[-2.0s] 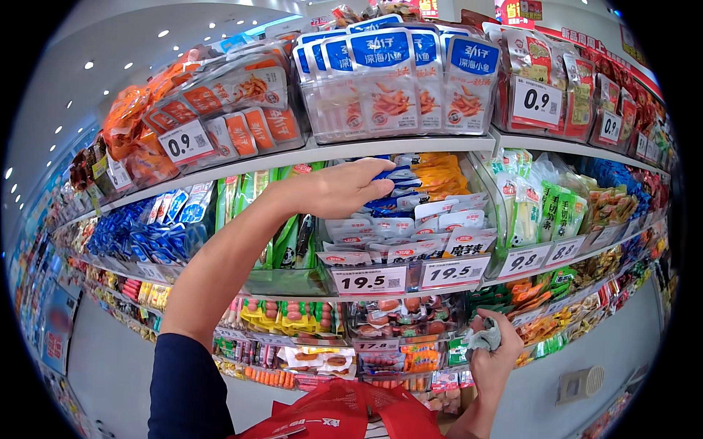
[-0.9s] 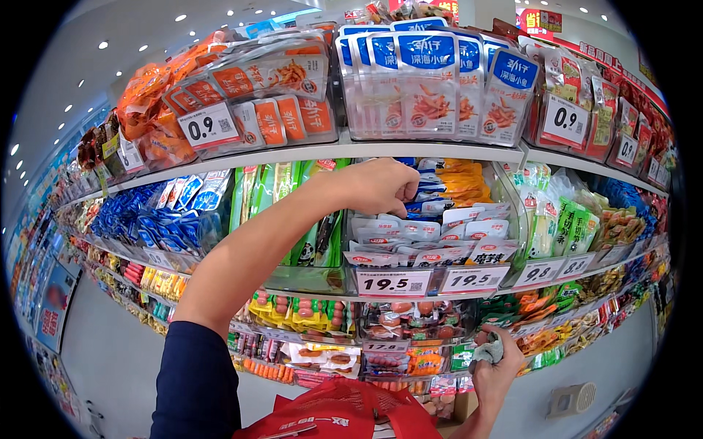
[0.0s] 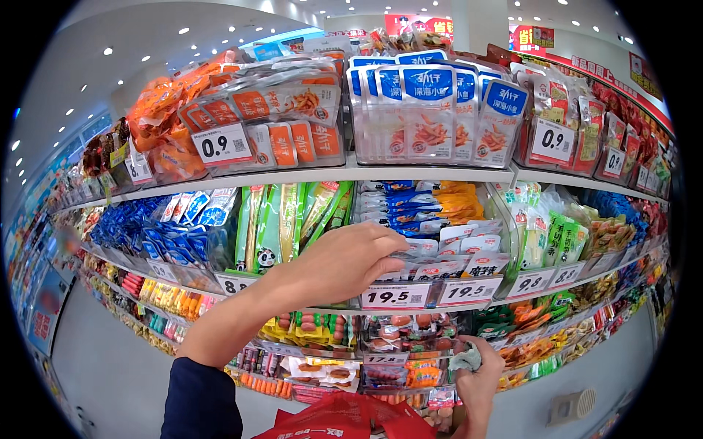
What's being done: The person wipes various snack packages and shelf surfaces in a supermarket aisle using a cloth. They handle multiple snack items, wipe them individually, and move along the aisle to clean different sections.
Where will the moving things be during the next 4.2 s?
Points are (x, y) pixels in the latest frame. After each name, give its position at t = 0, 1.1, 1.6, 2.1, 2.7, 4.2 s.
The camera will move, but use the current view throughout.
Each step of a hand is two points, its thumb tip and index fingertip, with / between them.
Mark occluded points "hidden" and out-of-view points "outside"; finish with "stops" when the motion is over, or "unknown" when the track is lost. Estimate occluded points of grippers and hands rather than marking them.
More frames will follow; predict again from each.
gray-green cloth: (467, 359) (432, 367) (431, 369) (439, 371) (444, 371) (345, 379)
left hand: (400, 263)/(400, 247) (394, 311)/(407, 255) (259, 104)/(253, 81) (274, 85)/(268, 78) (274, 84)/(264, 78) (259, 391)/(259, 386)
right hand: (465, 358)/(464, 341) (434, 371)/(426, 352) (432, 370)/(425, 353) (437, 370)/(435, 355) (441, 368)/(436, 355) (354, 387)/(344, 362)

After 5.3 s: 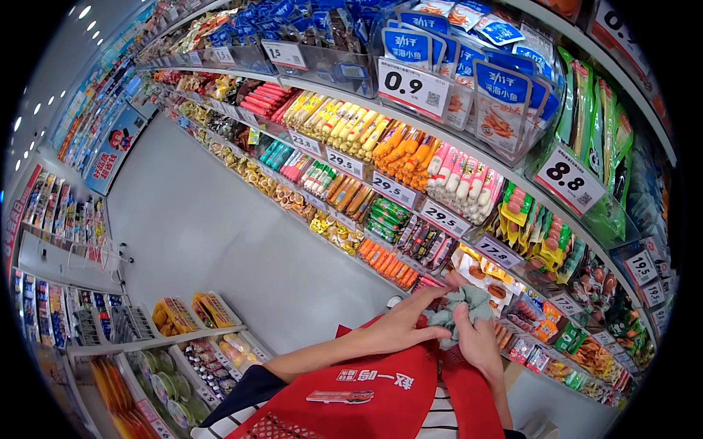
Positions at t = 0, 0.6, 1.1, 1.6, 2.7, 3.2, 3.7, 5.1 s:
gray-green cloth: (461, 311) (400, 325) (319, 322) (224, 302) (197, 247) (187, 179) (172, 173) (150, 185)
left hand: (446, 332)/(449, 289) (385, 325)/(364, 308) (297, 303)/(304, 299) (191, 284)/(199, 275) (183, 274)/(189, 274) (166, 201)/(174, 201) (160, 170)/(167, 164) (137, 181)/(143, 174)
right hand: (458, 302)/(454, 280) (425, 293)/(405, 292) (369, 276)/(336, 284) (257, 263)/(238, 272) (203, 213)/(217, 216) (203, 145)/(210, 149) (176, 181)/(182, 165) (149, 182)/(154, 183)

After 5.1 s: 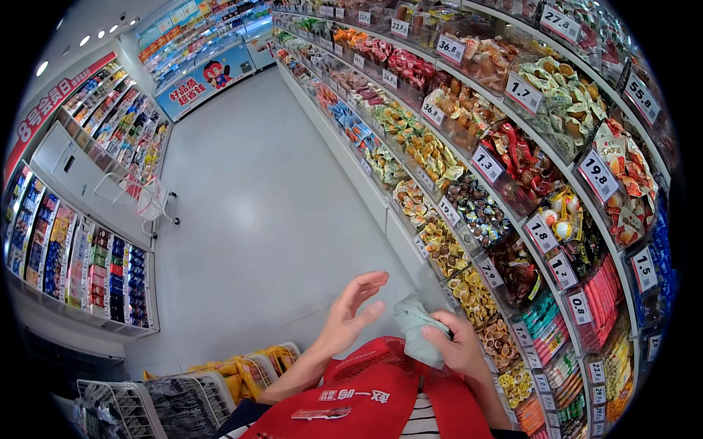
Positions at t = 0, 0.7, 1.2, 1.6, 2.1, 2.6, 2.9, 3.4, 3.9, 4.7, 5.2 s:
gray-green cloth: (420, 331) (366, 285) (365, 174) (386, 155) (401, 109) (388, 96) (385, 93) (382, 89) (388, 90) (398, 94) (400, 100)
left hand: (384, 303)/(383, 274) (350, 278)/(349, 280) (341, 164)/(345, 178) (384, 135)/(386, 145) (408, 100)/(402, 97) (394, 91)/(391, 88) (390, 88)/(388, 85) (389, 84)/(385, 82) (395, 86)/(391, 84) (404, 88)/(401, 86) (406, 95)/(404, 93)
right hand: (425, 330)/(422, 325) (383, 282)/(382, 278) (420, 163)/(418, 167) (402, 153)/(403, 150) (498, 42)/(501, 36) (505, 46)/(520, 51) (492, 36)/(509, 52) (490, 40)/(510, 56) (486, 36)/(501, 52) (449, 43)/(470, 32) (489, 39)/(500, 47)

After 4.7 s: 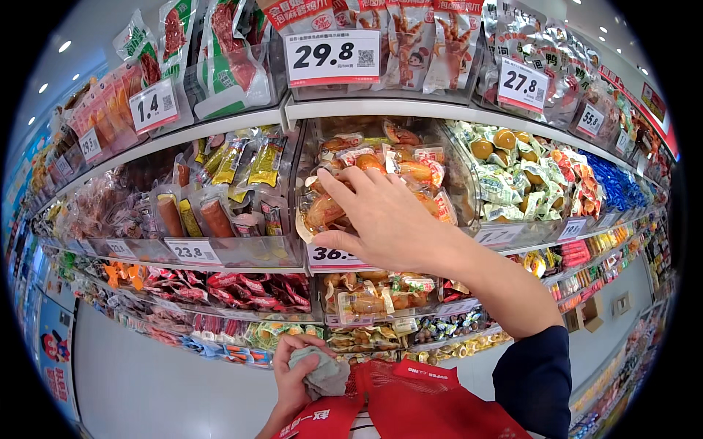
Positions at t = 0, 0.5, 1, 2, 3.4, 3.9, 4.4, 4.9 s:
gray-green cloth: (323, 372) (338, 377) (321, 389) (316, 390) (304, 392) (206, 355) (165, 344) (162, 342)
left hand: (316, 356)/(301, 351) (334, 364)/(317, 357) (312, 376)/(297, 371) (310, 376)/(295, 368) (306, 379)/(294, 374) (207, 343)/(199, 337) (165, 333)/(159, 329) (162, 332)/(157, 328)
right hand: (322, 240)/(329, 176) (352, 156)/(354, 147) (380, 132)/(393, 113) (397, 146)/(426, 150) (435, 188)/(439, 152) (132, 222)/(134, 196) (166, 181)/(191, 170) (159, 183)/(193, 178)

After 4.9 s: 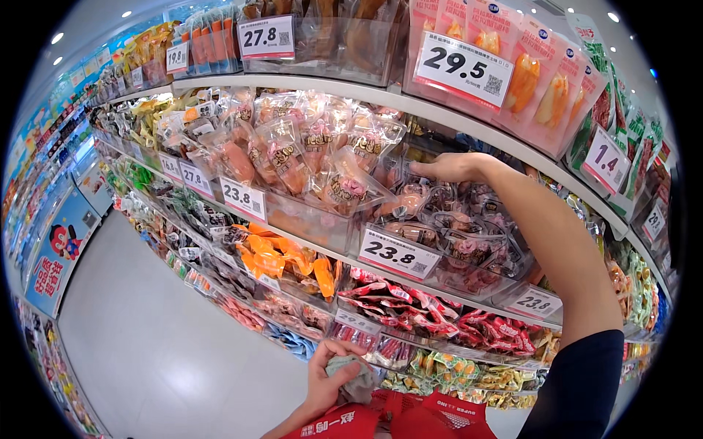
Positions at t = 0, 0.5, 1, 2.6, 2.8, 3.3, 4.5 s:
gray-green cloth: (354, 379) (355, 378) (357, 381) (360, 389) (359, 389) (353, 391) (396, 397)
left hand: (357, 365)/(344, 357) (360, 367)/(347, 358) (364, 370)/(349, 361) (368, 377)/(355, 369) (367, 379)/(354, 370) (359, 378)/(345, 369) (407, 383)/(411, 369)
right hand: (410, 165)/(432, 175) (433, 178)/(439, 190) (443, 177)/(450, 191) (443, 159)/(458, 172) (450, 177)/(468, 180) (450, 169)/(467, 174) (568, 296)/(557, 285)

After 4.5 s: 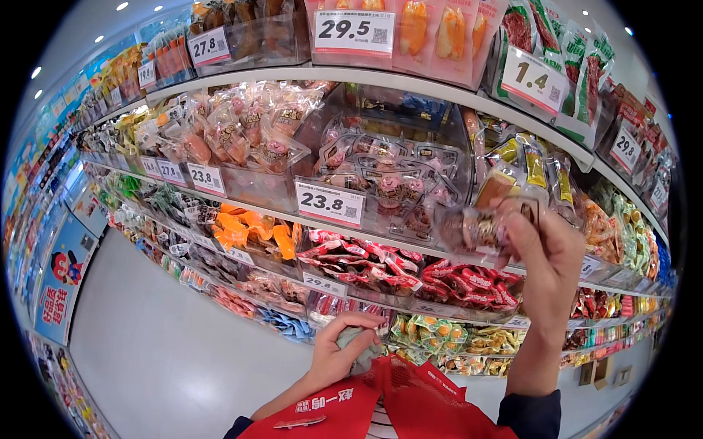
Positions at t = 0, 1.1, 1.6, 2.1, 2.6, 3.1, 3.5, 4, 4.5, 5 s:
gray-green cloth: (362, 353) (436, 379) (448, 377) (447, 374) (426, 338) (450, 364) (457, 372) (443, 367) (437, 352) (444, 380)
clear vacuum-packed sausage snack: (485, 229) (469, 334) (477, 330) (475, 325) (495, 317) (503, 325) (499, 327) (490, 328) stops
left hand: (372, 339)/(375, 323) (442, 365)/(440, 349) (450, 359)/(442, 354) (448, 355)/(441, 352) (459, 357)/(468, 349) (474, 364)/(469, 347) (469, 355)/(465, 356) (463, 358)/(467, 358) (467, 377)/(479, 373) (469, 376)/(463, 361)

